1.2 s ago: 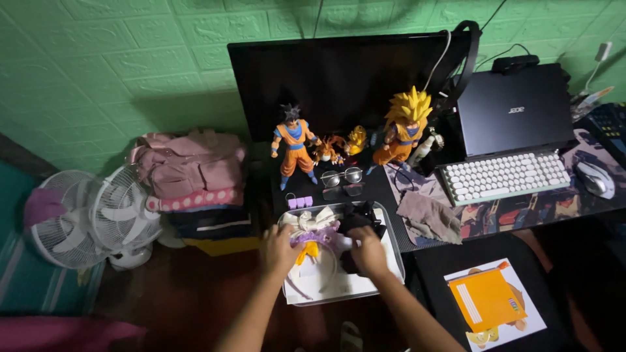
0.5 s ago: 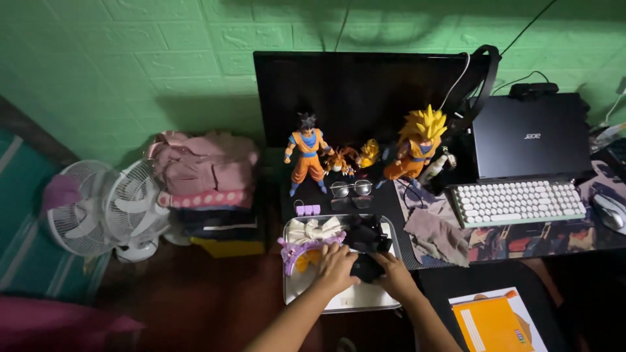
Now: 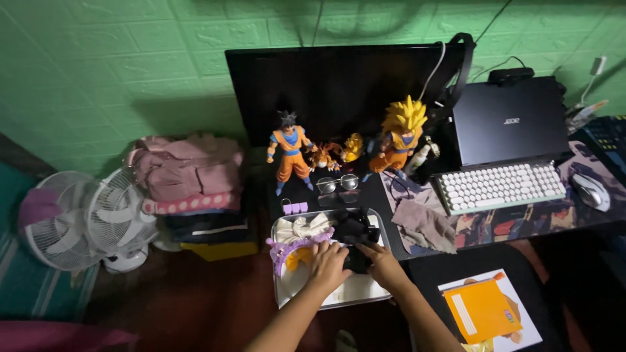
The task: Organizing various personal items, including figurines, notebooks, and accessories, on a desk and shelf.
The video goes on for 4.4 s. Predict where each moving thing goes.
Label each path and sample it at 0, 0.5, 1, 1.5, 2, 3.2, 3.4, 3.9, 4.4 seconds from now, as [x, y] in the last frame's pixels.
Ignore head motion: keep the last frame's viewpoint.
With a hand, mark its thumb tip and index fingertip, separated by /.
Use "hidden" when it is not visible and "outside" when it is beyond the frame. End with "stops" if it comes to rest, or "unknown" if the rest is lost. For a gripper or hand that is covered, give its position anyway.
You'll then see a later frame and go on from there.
left hand: [349, 272]/[347, 254] [348, 273]/[347, 253] [344, 267]/[348, 250] [339, 264]/[344, 251] [343, 259]/[345, 244] [354, 236]/[364, 226] [352, 231]/[362, 222] [314, 241]/[327, 234] [299, 249]/[308, 241]
right hand: [371, 270]/[357, 242] [372, 267]/[362, 241] [353, 269]/[357, 241] [354, 269]/[347, 243] [351, 262]/[350, 236] [377, 251]/[370, 218] [377, 240]/[373, 218] [391, 236]/[378, 223] [375, 251]/[361, 238]

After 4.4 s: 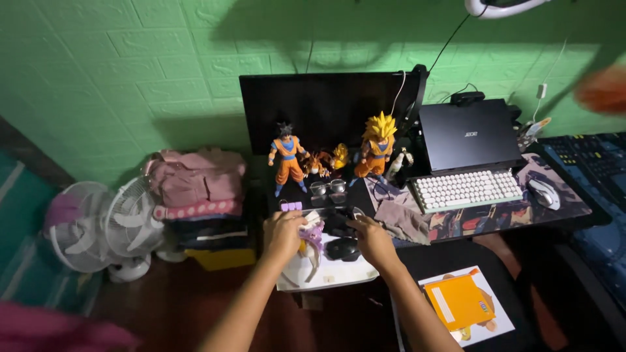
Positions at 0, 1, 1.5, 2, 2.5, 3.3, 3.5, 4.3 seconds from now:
black computer mouse: [343, 249] [343, 249] [343, 249] [341, 260] [340, 258] [323, 252] [308, 253] [308, 254]
left hand: [298, 230]/[305, 224] [287, 232]/[298, 228] [294, 254]/[303, 248] [341, 291]/[334, 280] [345, 272]/[337, 259] [322, 258]/[313, 248] [309, 257]/[303, 245] [307, 260]/[300, 244]
right hand: [361, 232]/[349, 222] [363, 239]/[355, 219] [355, 266]/[354, 241] [349, 274]/[348, 244] [349, 266]/[348, 241] [323, 264]/[332, 239] [306, 268]/[321, 238] [305, 270]/[318, 247]

